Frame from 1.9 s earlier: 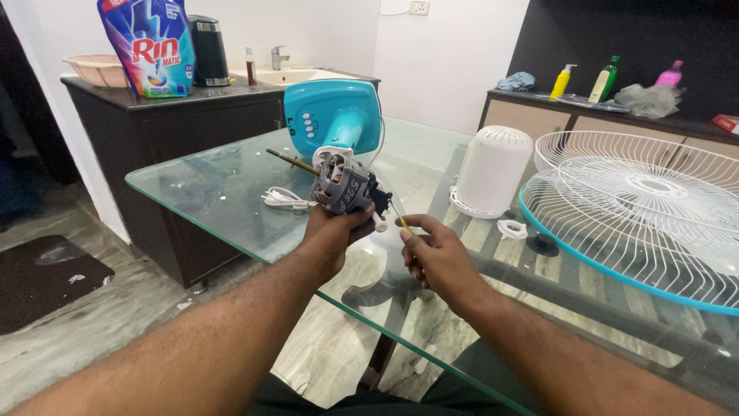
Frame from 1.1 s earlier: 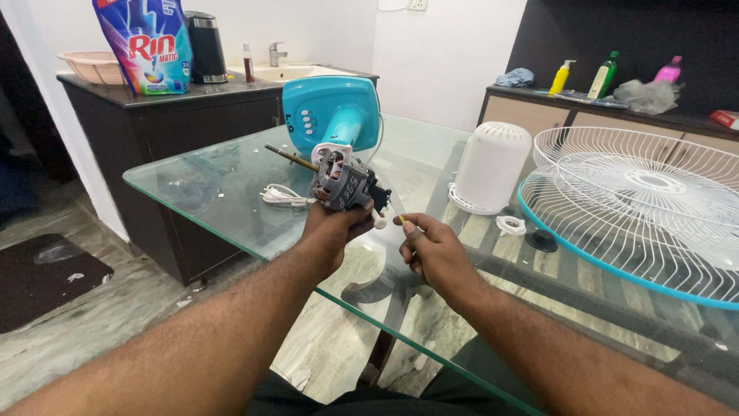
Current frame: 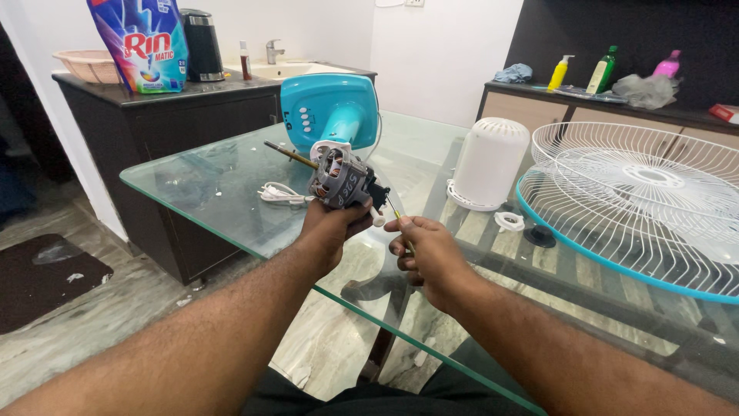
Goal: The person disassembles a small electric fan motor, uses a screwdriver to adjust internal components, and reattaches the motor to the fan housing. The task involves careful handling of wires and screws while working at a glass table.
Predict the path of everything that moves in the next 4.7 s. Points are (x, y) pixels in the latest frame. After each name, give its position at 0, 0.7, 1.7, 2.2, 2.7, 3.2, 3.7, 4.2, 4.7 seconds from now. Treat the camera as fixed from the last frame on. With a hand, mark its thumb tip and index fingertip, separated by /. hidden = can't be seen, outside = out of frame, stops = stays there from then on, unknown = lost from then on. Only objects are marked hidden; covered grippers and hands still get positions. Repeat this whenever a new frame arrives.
right hand: (403, 219)/(389, 229) (404, 220)/(395, 233) (393, 228)/(402, 231) (404, 220)/(401, 236) (398, 225)/(405, 230) (408, 223)/(395, 241) (394, 232)/(401, 239) (413, 218)/(397, 242) (410, 218)/(399, 240)

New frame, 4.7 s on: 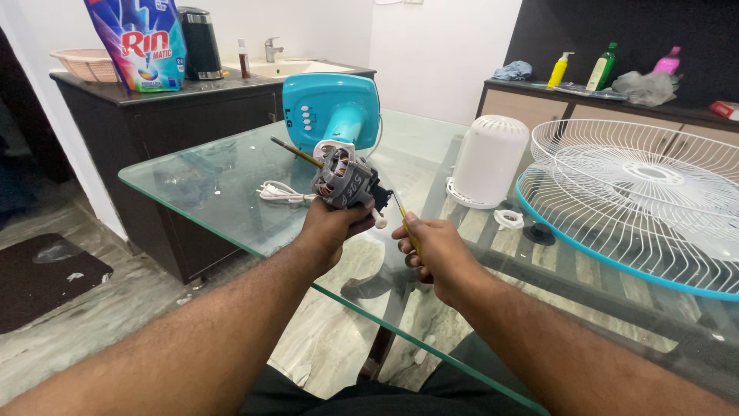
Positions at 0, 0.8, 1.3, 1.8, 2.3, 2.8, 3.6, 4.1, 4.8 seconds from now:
right hand: (410, 215)/(398, 237) (398, 228)/(398, 237) (399, 225)/(396, 236) (400, 224)/(391, 238) (405, 216)/(390, 232) (396, 223)/(396, 236) (395, 226)/(403, 233) (400, 223)/(405, 233) (405, 218)/(419, 218)

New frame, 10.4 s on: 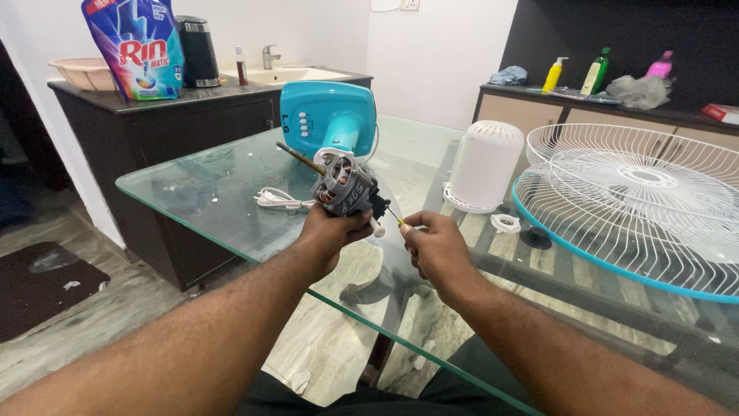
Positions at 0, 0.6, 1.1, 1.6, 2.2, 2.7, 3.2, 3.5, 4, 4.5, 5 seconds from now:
right hand: (404, 230)/(400, 230) (402, 225)/(398, 227) (405, 229)/(404, 229) (402, 235)/(409, 230) (401, 233)/(388, 235) (401, 233)/(409, 230) (406, 232)/(395, 239) (410, 226)/(393, 235) (407, 230)/(415, 233) (409, 221)/(391, 232) (399, 230)/(400, 234)

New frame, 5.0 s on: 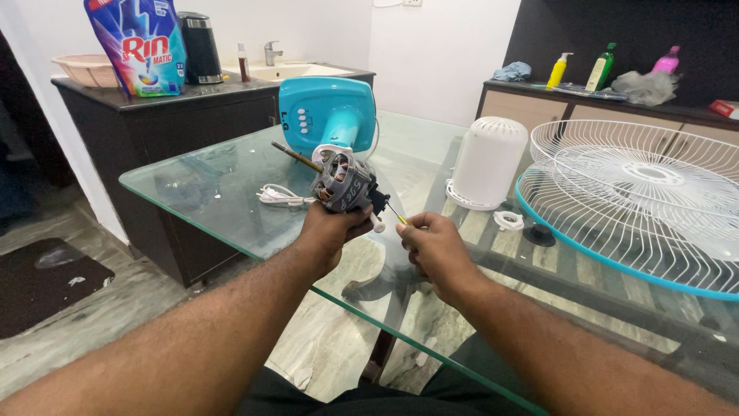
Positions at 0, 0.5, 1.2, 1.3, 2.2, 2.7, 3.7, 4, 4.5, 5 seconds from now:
yellow-handled screwdriver: (403, 222) (402, 221) (403, 223) (404, 223) (401, 221) (400, 218) (401, 218) (403, 221) (408, 226) (434, 212)
right hand: (400, 226)/(401, 231) (402, 222)/(391, 231) (396, 225)/(400, 229) (397, 226)/(400, 231) (405, 218)/(388, 231) (407, 215)/(397, 222) (405, 214)/(395, 227) (412, 216)/(399, 223) (406, 214)/(394, 226) (438, 209)/(428, 222)

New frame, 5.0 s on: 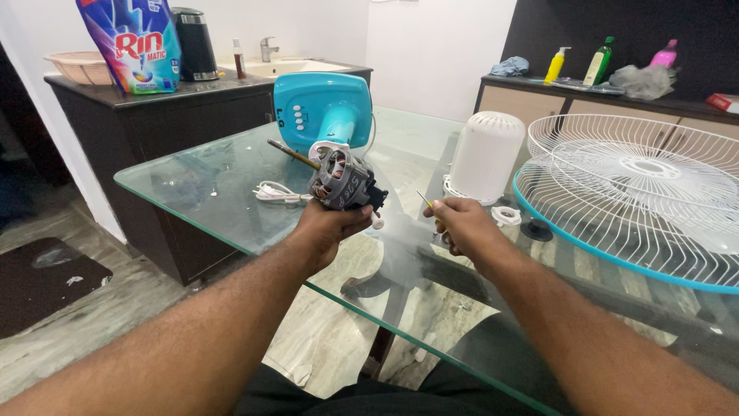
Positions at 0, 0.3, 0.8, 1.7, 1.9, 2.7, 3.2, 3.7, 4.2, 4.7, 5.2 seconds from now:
yellow-handled screwdriver: (432, 208) (454, 209) (452, 225) hidden hidden hidden hidden hidden (447, 237) stops
small metal screw: (435, 235) (435, 235) (435, 235) (435, 235) (431, 220) (410, 221) hidden hidden hidden hidden hidden
left hand: (366, 212)/(356, 196) (372, 206)/(364, 193) (369, 197)/(365, 192) (362, 218)/(360, 199) (372, 215)/(367, 201) (350, 176)/(366, 189) (346, 176)/(368, 186) (335, 172)/(371, 188) (340, 174)/(374, 189) (340, 177)/(372, 191) (352, 178)/(372, 190)
right hand: (436, 205)/(426, 218) (453, 217)/(459, 209) (450, 233)/(453, 224) (438, 236)/(435, 228) (437, 235)/(436, 233) (414, 225)/(413, 222) (398, 228)/(399, 224) (378, 213)/(375, 216) (376, 220)/(379, 213) (373, 217)/(378, 212) (373, 211)/(372, 211)

